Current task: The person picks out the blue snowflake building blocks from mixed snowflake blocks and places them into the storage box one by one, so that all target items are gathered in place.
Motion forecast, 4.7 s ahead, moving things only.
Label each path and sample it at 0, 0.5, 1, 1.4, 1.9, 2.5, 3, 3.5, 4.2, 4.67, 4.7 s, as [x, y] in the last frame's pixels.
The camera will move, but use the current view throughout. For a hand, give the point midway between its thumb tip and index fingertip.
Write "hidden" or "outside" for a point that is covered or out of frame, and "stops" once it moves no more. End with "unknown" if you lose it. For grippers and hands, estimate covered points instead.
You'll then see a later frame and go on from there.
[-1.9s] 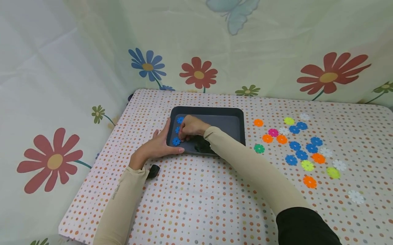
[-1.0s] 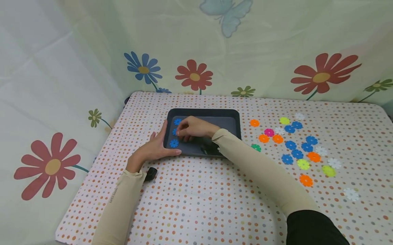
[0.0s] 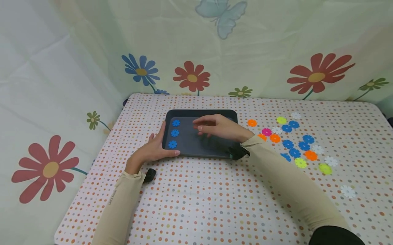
blue snowflake block: [288, 144] [288, 144] [288, 144] [288, 144] [288, 144] [288, 144] [288, 144] [288, 144] [285, 141] [278, 137] [277, 137]
right hand: [204, 127] [219, 126] [238, 124] [254, 122] [277, 126] [293, 137] [297, 143] [295, 143] [295, 138] [288, 135] [288, 135]

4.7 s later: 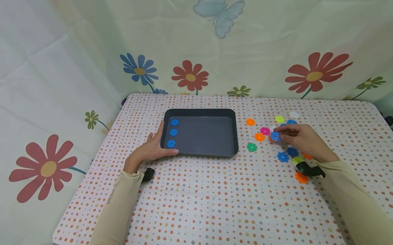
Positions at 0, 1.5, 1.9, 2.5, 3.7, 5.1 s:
blue snowflake block: [275, 136] [253, 127] [249, 125] [240, 122] [216, 119] [196, 120]
right hand: [286, 134] [263, 124] [259, 122] [250, 119] [226, 116] [206, 117]

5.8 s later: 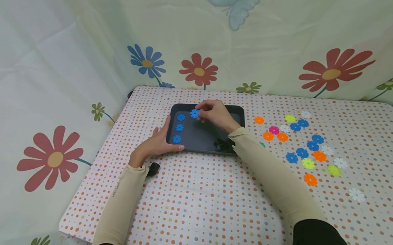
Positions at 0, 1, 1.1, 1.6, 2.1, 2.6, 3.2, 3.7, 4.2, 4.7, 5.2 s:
right hand: [205, 111] [202, 114] [202, 114] [201, 116] [201, 116] [200, 116] [201, 118] [203, 115] [212, 113] [222, 114] [235, 115]

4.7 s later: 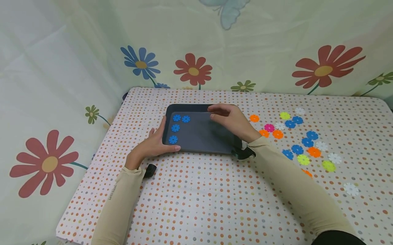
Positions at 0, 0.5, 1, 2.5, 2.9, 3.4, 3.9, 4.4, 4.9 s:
right hand: [217, 113] [230, 114] [247, 117] [290, 135] [293, 139] [293, 145] [292, 150] [293, 154] [292, 150]

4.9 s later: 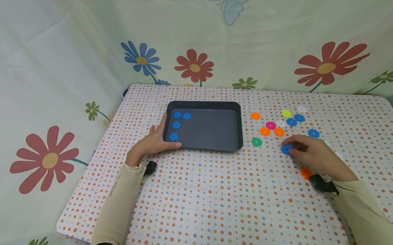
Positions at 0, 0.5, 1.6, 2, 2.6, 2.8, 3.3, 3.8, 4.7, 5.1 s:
blue snowflake block: [287, 149] [282, 145] [255, 131] [241, 124] [223, 118] [218, 117] [207, 116] [194, 115] [186, 122] [187, 125]
right hand: [293, 148] [292, 142] [264, 128] [251, 122] [233, 116] [228, 114] [217, 114] [205, 114] [196, 121] [196, 122]

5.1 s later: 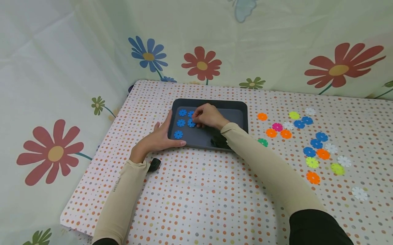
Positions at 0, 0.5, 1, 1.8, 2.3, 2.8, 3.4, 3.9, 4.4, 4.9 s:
right hand: [201, 121] [201, 122] [202, 121] [210, 117] [223, 116] [240, 119] [266, 125] [290, 134] [312, 142] [320, 151]

